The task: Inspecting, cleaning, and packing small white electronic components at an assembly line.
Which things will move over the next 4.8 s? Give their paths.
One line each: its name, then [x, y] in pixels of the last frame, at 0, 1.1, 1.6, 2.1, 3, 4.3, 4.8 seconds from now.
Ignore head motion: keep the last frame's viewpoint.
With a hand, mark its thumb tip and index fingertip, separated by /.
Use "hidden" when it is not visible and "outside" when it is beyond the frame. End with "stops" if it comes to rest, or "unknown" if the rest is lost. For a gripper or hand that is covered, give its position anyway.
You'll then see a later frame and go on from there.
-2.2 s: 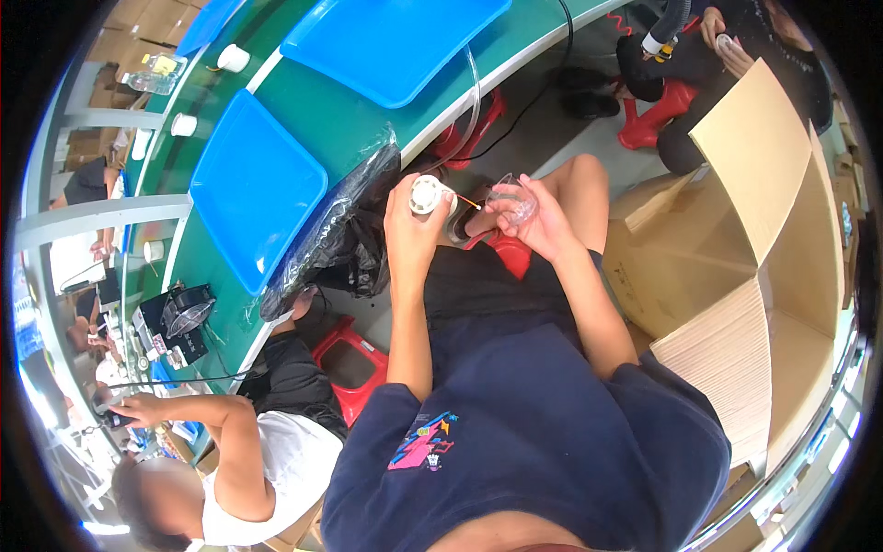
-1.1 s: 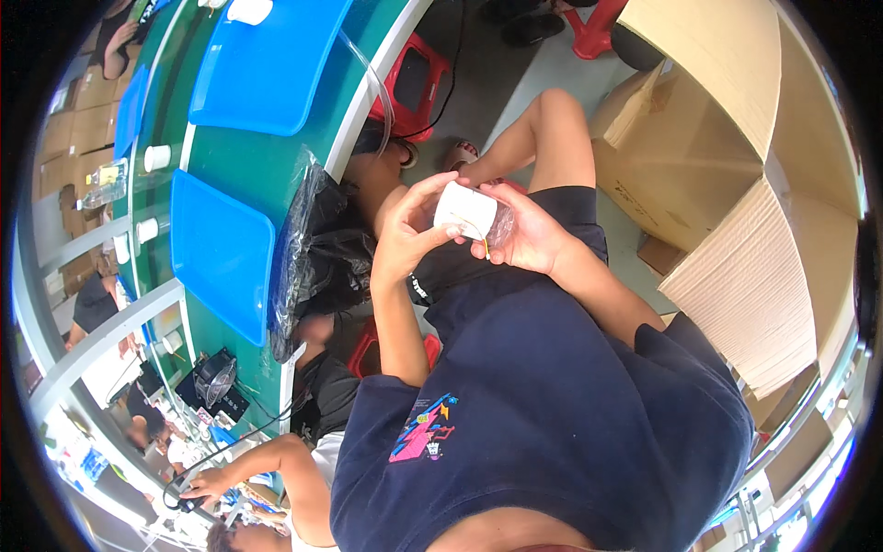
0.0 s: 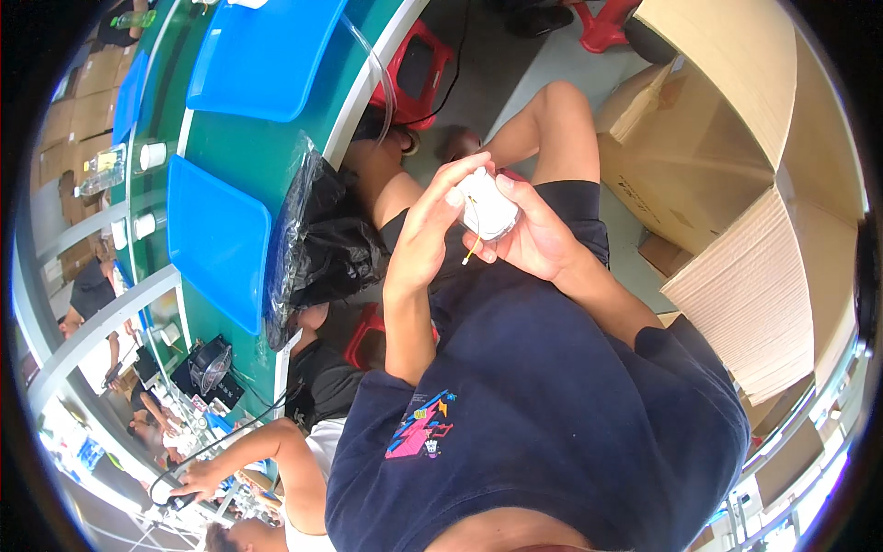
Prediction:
white cylindrical component with wire: [487, 204] [454, 175] [441, 166] [452, 171] [454, 180] [383, 174] [265, 218]
clear plastic cover: [493, 210] [468, 175] [454, 163] [461, 168] [463, 175] hidden hidden
left hand: [461, 194]/[486, 160] [482, 220]/[425, 145] [469, 198]/[420, 128] [482, 199]/[437, 128] [483, 205]/[436, 138] [459, 193]/[385, 136] [281, 186]/[286, 143]
right hand: [508, 174]/[471, 188] [513, 136]/[457, 135] [506, 156]/[467, 133] [509, 164]/[465, 156] [504, 161]/[459, 154] [474, 77]/[412, 116] [295, 136]/[289, 117]

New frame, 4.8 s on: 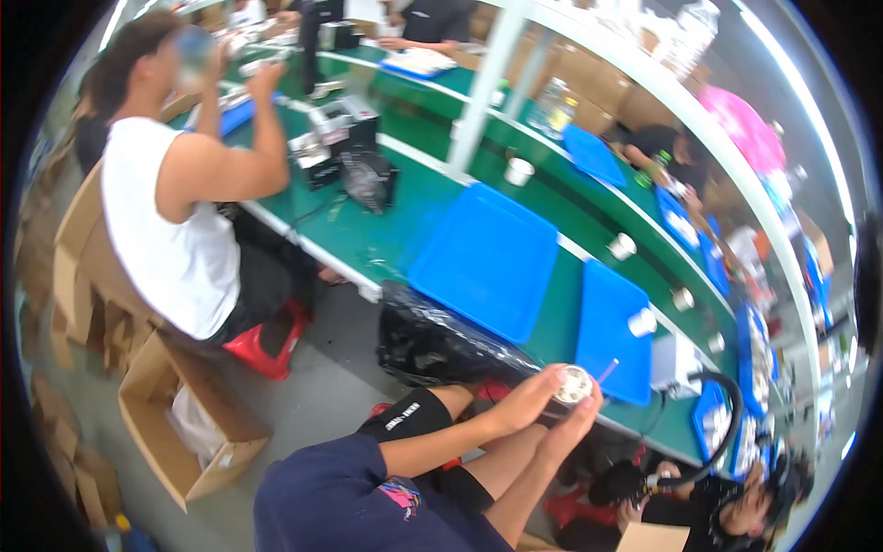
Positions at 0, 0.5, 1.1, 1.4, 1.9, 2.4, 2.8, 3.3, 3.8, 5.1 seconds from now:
white cylindrical component with wire: [571, 386] [590, 235] [582, 197] stops
white cylindrical component with wire: [642, 323] [642, 323] [642, 323] [640, 323] [636, 322] [601, 532] [496, 458] [483, 455] [516, 478] [604, 478]
left hand: [561, 374]/[575, 372] [506, 409]/[505, 406] [432, 400]/[426, 393] [455, 380]/[445, 375] [499, 414]/[501, 389] [572, 536]/[609, 501] [481, 460]/[496, 442] [481, 448]/[474, 443] [496, 485]/[514, 465] [614, 463]/[613, 470]
right hand: [595, 399]/[590, 378] [598, 236]/[604, 239] [568, 203]/[585, 203] [638, 286]/[652, 282] [611, 323]/[630, 308] outside/[609, 544] outside outside outside outside

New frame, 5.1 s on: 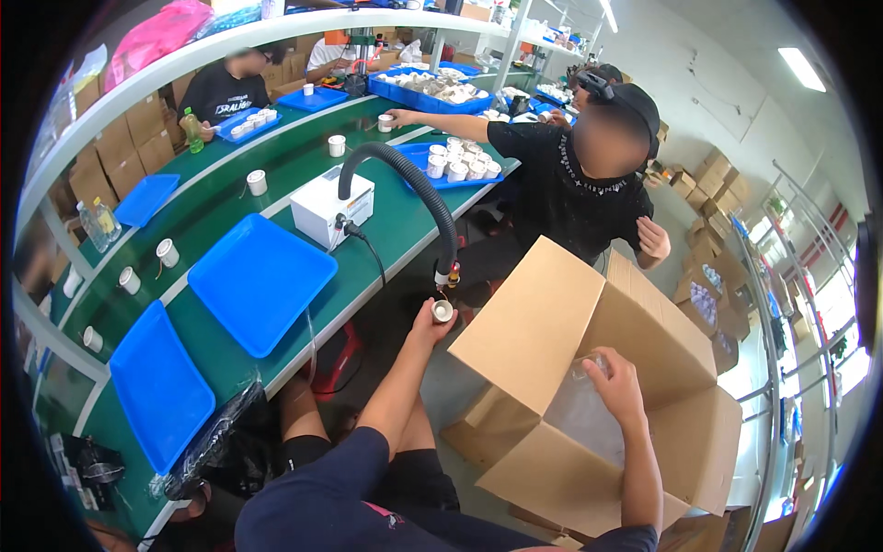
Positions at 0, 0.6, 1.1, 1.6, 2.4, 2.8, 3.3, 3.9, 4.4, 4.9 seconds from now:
white cylindrical component with wire: [441, 312] [428, 314] [318, 492] [306, 496] [268, 447] [276, 431] [296, 449] [303, 439] [309, 446] [308, 446]
clear plastic cover: [595, 367] [563, 474] [437, 341] [435, 312] [319, 380] [316, 412] [322, 427] [330, 437] [319, 449] [316, 450]
left hand: [429, 296]/[439, 298] [423, 296]/[431, 299] [315, 485]/[331, 480] [297, 480]/[321, 484] [276, 447]/[265, 428] [285, 435]/[267, 417] [301, 459]/[292, 429] [310, 465]/[291, 426] [308, 467]/[301, 423] [294, 456]/[304, 422]
right hand: [588, 364]/[598, 356] [589, 477]/[558, 445] [456, 332]/[438, 334] [443, 300]/[431, 308] [338, 363]/[317, 363] [324, 420]/[322, 385] [325, 439]/[321, 406] [339, 437]/[329, 419] [332, 450]/[323, 433] [325, 464]/[328, 436]

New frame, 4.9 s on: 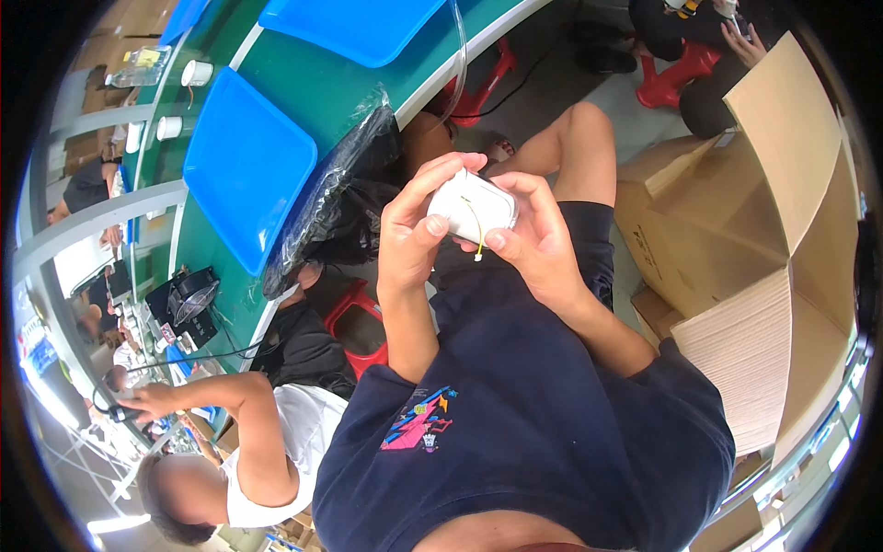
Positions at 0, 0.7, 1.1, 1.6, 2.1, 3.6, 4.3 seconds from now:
white cylindrical component with wire: [470, 207] [477, 205] [475, 204] [505, 172] [485, 174] [525, 153] [536, 159]
clear plastic cover: [479, 210] [481, 205] [479, 206] [507, 174] [487, 175] [527, 158] [538, 163]
left hand: [444, 223]/[462, 161] [450, 160]/[495, 165] [400, 179]/[472, 172] [494, 188]/[486, 171] [519, 202]/[503, 201] [507, 193]/[500, 138] [540, 202]/[508, 130]
right hand: [491, 234]/[498, 183] [454, 241]/[483, 161] [445, 242]/[485, 176] [479, 195]/[518, 148] [488, 197]/[499, 163] [563, 202]/[537, 108] [567, 195]/[530, 111]

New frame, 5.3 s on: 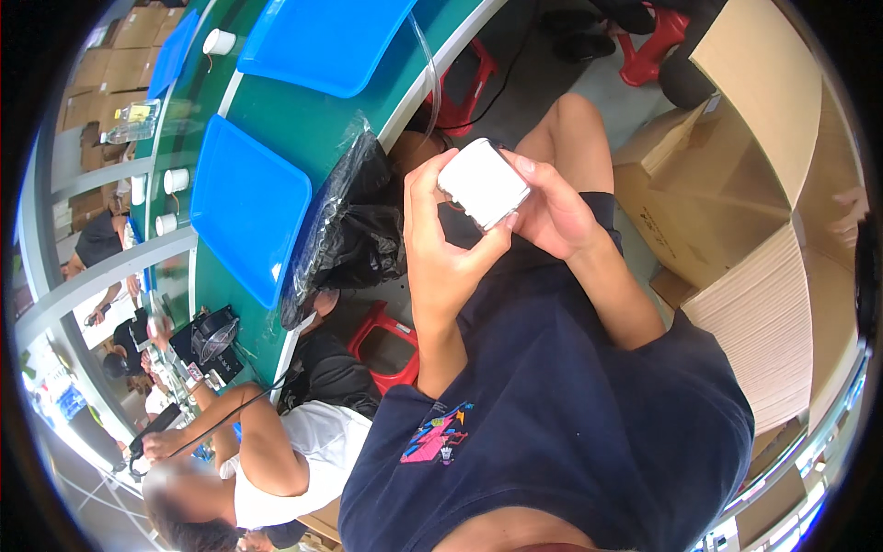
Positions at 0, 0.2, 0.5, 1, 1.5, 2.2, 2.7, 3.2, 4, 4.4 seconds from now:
white cylindrical component with wire: [483, 182] [485, 178] [477, 182] [483, 176] [489, 174] [406, 182] [210, 139] [199, 137] [186, 157] [186, 157]
blue plastic tray: [324, 32] [324, 32] [324, 32] [324, 32] [324, 32] [324, 32] [324, 32] [324, 32] [324, 32] [325, 4]
left hand: [507, 220]/[457, 155] [507, 211]/[455, 150] [506, 210]/[452, 152] [515, 205]/[452, 149] [508, 206]/[454, 148] [417, 204]/[382, 160] [209, 137]/[199, 139] [211, 125]/[190, 140] [198, 110]/[183, 111] [278, 31]/[255, 34]
right hand: [524, 154]/[478, 160] [521, 157]/[478, 157] [513, 162]/[477, 158] [512, 158]/[474, 155] [529, 147]/[472, 160] [412, 205]/[402, 151] [441, 69]/[443, 54] [407, 36]/outside [424, 32]/outside [446, 110]/[462, 78]

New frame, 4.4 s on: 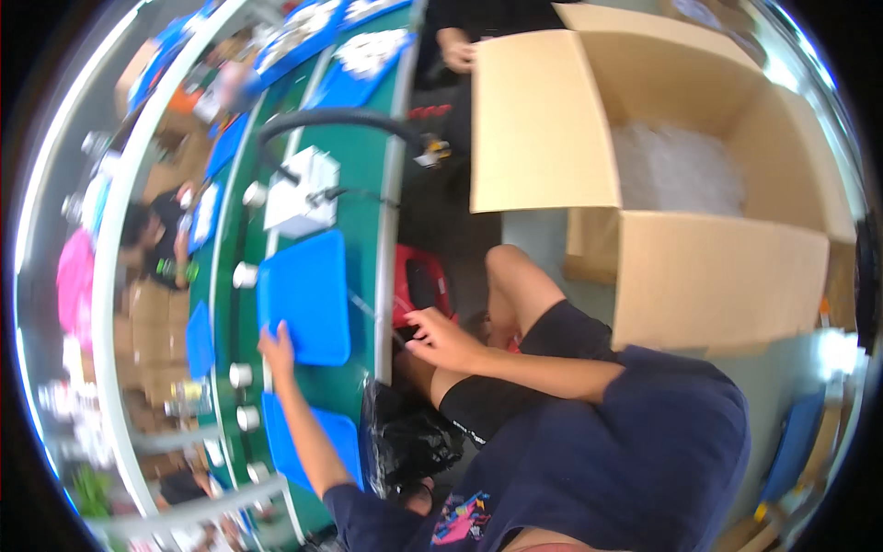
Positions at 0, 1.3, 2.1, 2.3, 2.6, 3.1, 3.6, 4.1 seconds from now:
blue plastic tray: [304, 298] [302, 313] [362, 336] [328, 357] [345, 399] [353, 366] [351, 337] [332, 346]
blue plastic tray: [317, 444] [317, 444] [317, 444] [324, 444] [325, 433] [315, 412] [312, 376] [307, 370]
left hand: [283, 323]/[268, 326] [356, 337]/[346, 330] [349, 474]/[332, 484] [358, 488]/[348, 496] [371, 470]/[362, 468] [371, 437]/[371, 437] [368, 406]/[370, 407] [301, 402]/[309, 404]
right hand: [413, 346]/[411, 318] [442, 340]/[440, 340] [412, 335]/[408, 335] [394, 354]/[387, 338] [382, 387]/[383, 385] [391, 341]/[397, 336] [394, 322]/[404, 318] [388, 326]/[398, 320]

